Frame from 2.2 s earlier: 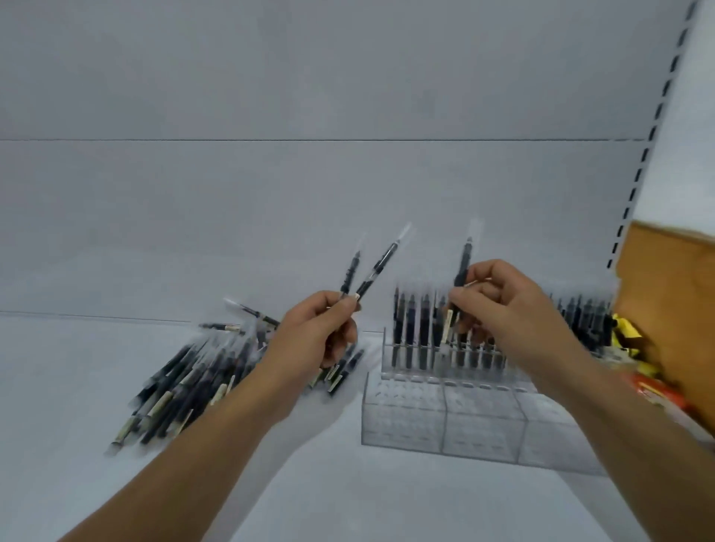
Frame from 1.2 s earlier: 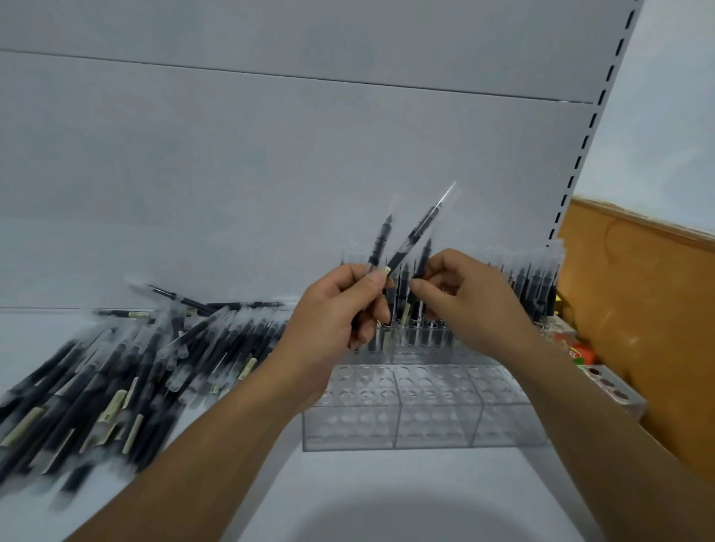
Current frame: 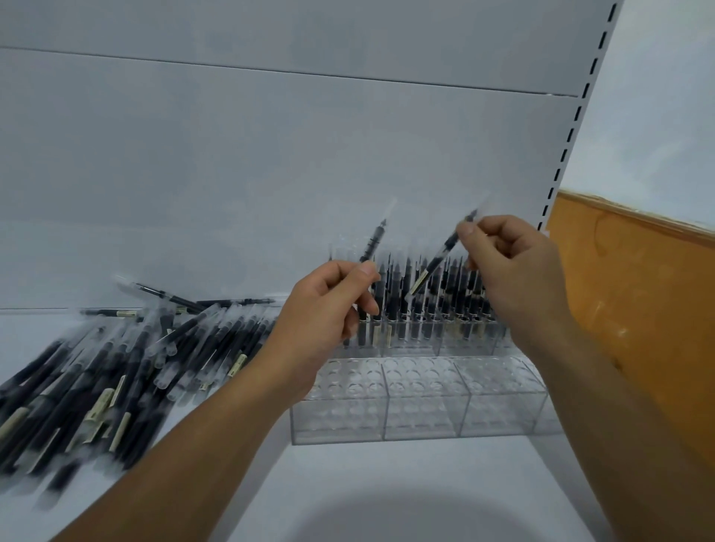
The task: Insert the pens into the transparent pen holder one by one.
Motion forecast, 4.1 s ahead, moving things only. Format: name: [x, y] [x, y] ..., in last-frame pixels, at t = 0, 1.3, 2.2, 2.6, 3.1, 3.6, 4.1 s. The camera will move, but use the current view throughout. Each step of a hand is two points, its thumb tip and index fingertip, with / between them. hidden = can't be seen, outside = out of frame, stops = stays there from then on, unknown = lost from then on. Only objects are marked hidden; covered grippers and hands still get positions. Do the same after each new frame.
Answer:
black pen with clear cap: [368, 255] [470, 249] [424, 303] hidden hidden hidden hidden
black pen with clear cap: hidden hidden hidden hidden [273, 356] [274, 374] [266, 377]
left hand: [367, 263]/[378, 279] [425, 341]/[420, 303] [427, 343]/[424, 330] [418, 329]/[414, 317] [273, 343]/[246, 338] [267, 345]/[256, 316] [243, 321]/[239, 313]
right hand: [465, 221]/[461, 232] [495, 209]/[494, 218] [417, 274]/[434, 284] [424, 277]/[442, 293] [271, 316]/[277, 324] [279, 346]/[282, 365] [258, 367]/[268, 367]

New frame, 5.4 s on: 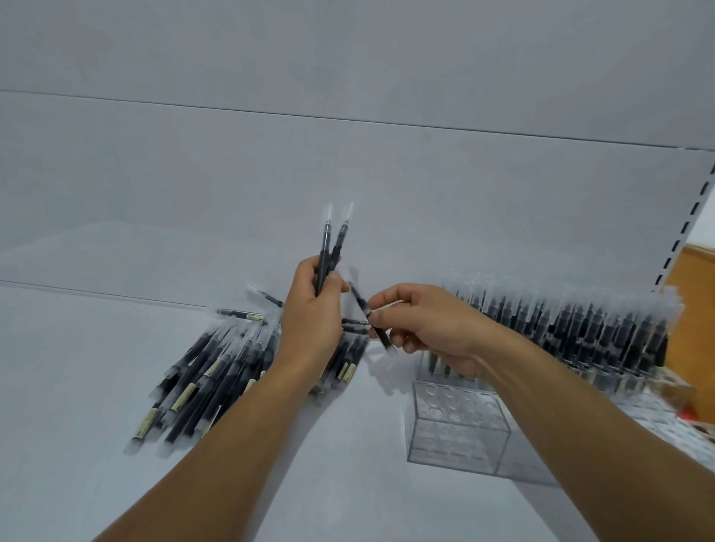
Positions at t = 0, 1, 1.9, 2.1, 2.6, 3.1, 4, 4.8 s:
black pen with clear cap: [370, 315] [574, 299] hidden hidden hidden hidden hidden hidden
black pen with clear cap: [336, 253] [554, 267] [557, 304] [569, 312] [599, 323] [575, 342] hidden hidden
black pen with clear cap: [324, 259] [534, 270] [530, 306] [538, 312] [528, 309] [532, 312] [621, 318] [597, 349]
left hand: [334, 272]/[343, 264] [534, 290]/[556, 282] [530, 321]/[551, 320] [535, 329]/[557, 327] [527, 323]/[551, 317] [531, 327]/[554, 322] [573, 391]/[570, 361] [579, 392]/[569, 371]
right hand: [368, 319]/[366, 313] [565, 301]/[578, 295] [574, 305]/[567, 315] [592, 295]/[576, 308] [612, 293]/[614, 313] [570, 318]/[589, 342] [662, 277]/[651, 282] [583, 330]/[598, 346]

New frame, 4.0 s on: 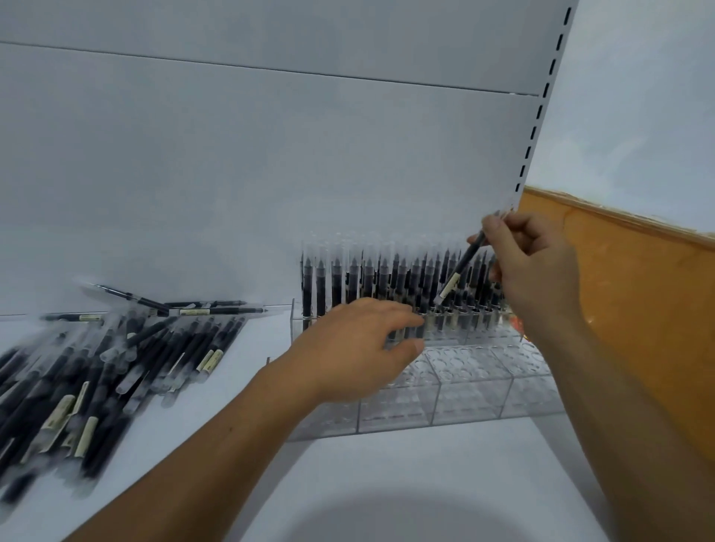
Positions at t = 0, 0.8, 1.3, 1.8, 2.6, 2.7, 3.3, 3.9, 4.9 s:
black pen with clear cap: [466, 259] [451, 292] hidden hidden hidden hidden hidden hidden hidden
black pen with clear cap: [219, 312] [219, 312] [219, 312] [215, 309] [219, 293] [219, 293] [217, 266] [392, 253] [485, 259]
black pen with clear cap: hidden hidden hidden hidden hidden hidden [189, 303] [211, 257] [421, 279]
black pen with clear cap: hidden hidden hidden hidden hidden hidden [185, 302] [203, 252] [411, 275]
left hand: [424, 336]/[428, 307] [428, 336]/[427, 317] [206, 293]/[214, 282] [168, 324]/[170, 305] [183, 320]/[168, 305] [192, 325]/[174, 308] [183, 303]/[179, 318] [219, 250]/[233, 246] [432, 276]/[431, 298]
right hand: [493, 216]/[487, 222] [438, 276]/[452, 289] [272, 303]/[283, 313] [220, 312]/[223, 306] [200, 286]/[210, 287] [199, 287]/[206, 287] [198, 253]/[200, 251] [398, 233]/[379, 220] [479, 259]/[480, 253]

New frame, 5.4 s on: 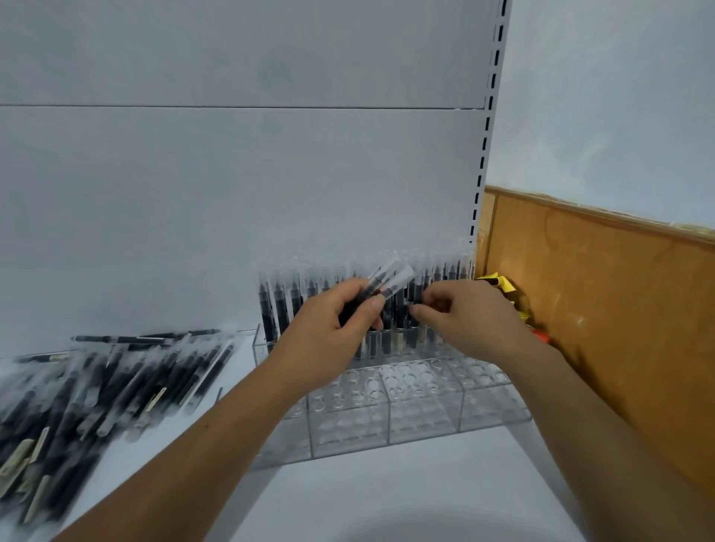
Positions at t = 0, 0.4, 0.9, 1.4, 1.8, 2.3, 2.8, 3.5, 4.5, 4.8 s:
black pen with clear cap: [374, 298] [377, 297] [411, 274] [454, 268] [445, 275] [428, 307] hidden hidden hidden hidden
black pen with clear cap: [359, 300] [358, 295] [362, 298] [360, 301] [363, 304] [366, 303] [398, 288] [448, 295] hidden hidden
left hand: [381, 296]/[384, 316] [379, 292]/[386, 305] [380, 295]/[387, 311] [381, 293]/[384, 309] [383, 297]/[386, 315] [386, 301]/[387, 317] [397, 317]/[398, 312] [407, 344]/[413, 329] [179, 329]/[187, 323] [190, 375]/[165, 378]
right hand: [407, 300]/[421, 313] [397, 295]/[399, 304] [444, 242]/[434, 254] [450, 256]/[451, 263] [436, 265]/[442, 269] [422, 292]/[428, 299] [425, 257]/[414, 266] [439, 271]/[441, 274] [250, 340]/[266, 346] [201, 351]/[213, 359]

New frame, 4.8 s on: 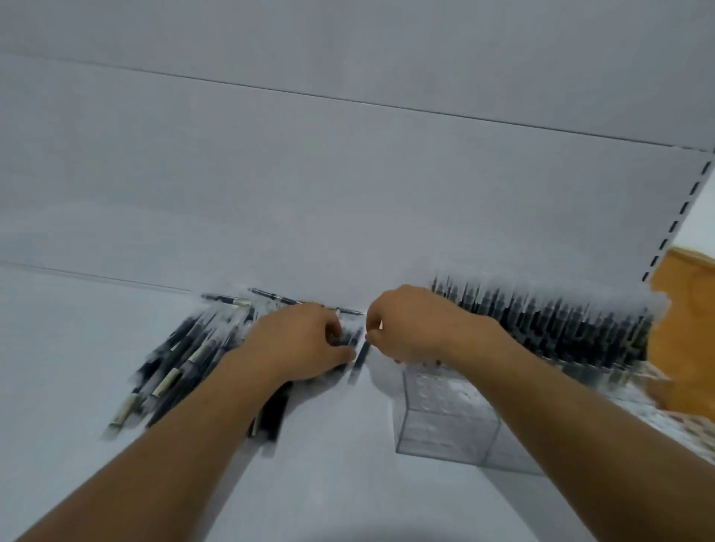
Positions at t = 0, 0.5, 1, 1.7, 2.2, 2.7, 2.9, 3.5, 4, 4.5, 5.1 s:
black pen with clear cap: hidden hidden hidden [360, 316] [473, 295] [698, 290] outside [667, 348] [664, 354] [700, 341] [700, 334]
black pen with clear cap: hidden hidden hidden hidden [375, 257] [566, 263] [607, 293] [596, 316] [601, 322] [623, 306] [630, 307]
black pen with clear cap: hidden hidden hidden [333, 293] [384, 235] [576, 243] [622, 276] [613, 299] [618, 307] [639, 290] [643, 288]
left hand: [354, 348]/[333, 346] [355, 349]/[341, 324] [346, 341]/[339, 338] [324, 289]/[322, 306] [364, 262]/[384, 264] [553, 267]/[576, 275] [594, 297]/[612, 305] [583, 318]/[599, 330] [588, 325]/[605, 336] [609, 306]/[628, 318] [618, 311]/[637, 316]
right hand: [373, 331]/[377, 341] [359, 353]/[360, 360] [361, 356]/[360, 367] [359, 315]/[362, 316] [458, 312]/[462, 294] [640, 304]/[652, 290] [666, 306]/[664, 306] [624, 343]/[640, 349] [617, 354]/[643, 370] [679, 327]/[685, 344] [673, 275]/[663, 265]

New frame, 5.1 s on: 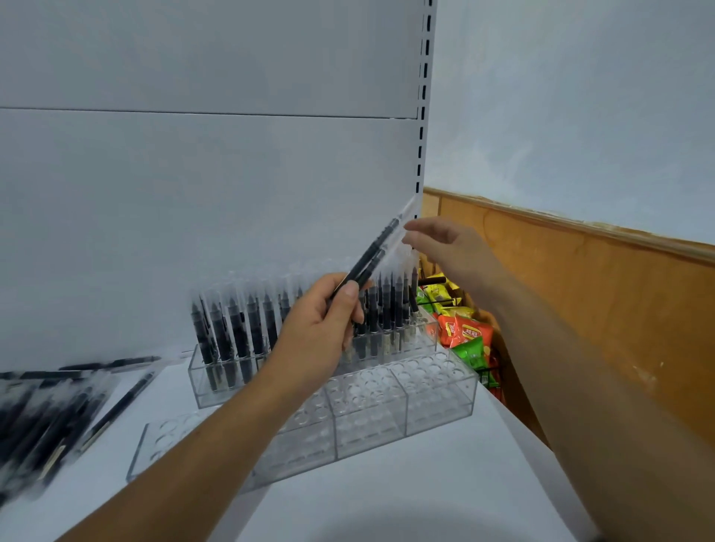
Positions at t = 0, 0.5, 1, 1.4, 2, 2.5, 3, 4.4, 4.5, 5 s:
black pen with clear cap: [363, 276] [364, 278] [366, 282] [369, 283] [375, 286] [436, 266] [430, 269] hidden hidden hidden
black pen with clear cap: [368, 256] [369, 259] [371, 263] [374, 264] [379, 269] [371, 264] [378, 263] [444, 253] [447, 257] [435, 269]
left hand: [353, 284]/[372, 282] [354, 285]/[373, 287] [355, 286]/[374, 291] [356, 288]/[375, 293] [361, 292]/[378, 301] [352, 286]/[371, 288] [356, 288]/[378, 290] [396, 340]/[399, 324] stops
right hand: [407, 234]/[401, 226] [392, 240]/[396, 251] [415, 226]/[426, 239] [415, 250]/[416, 257] [401, 273]/[395, 281] [459, 237]/[455, 251] [435, 241]/[438, 250] [452, 237]/[446, 245] [451, 242]/[449, 248] [432, 252]/[436, 258]

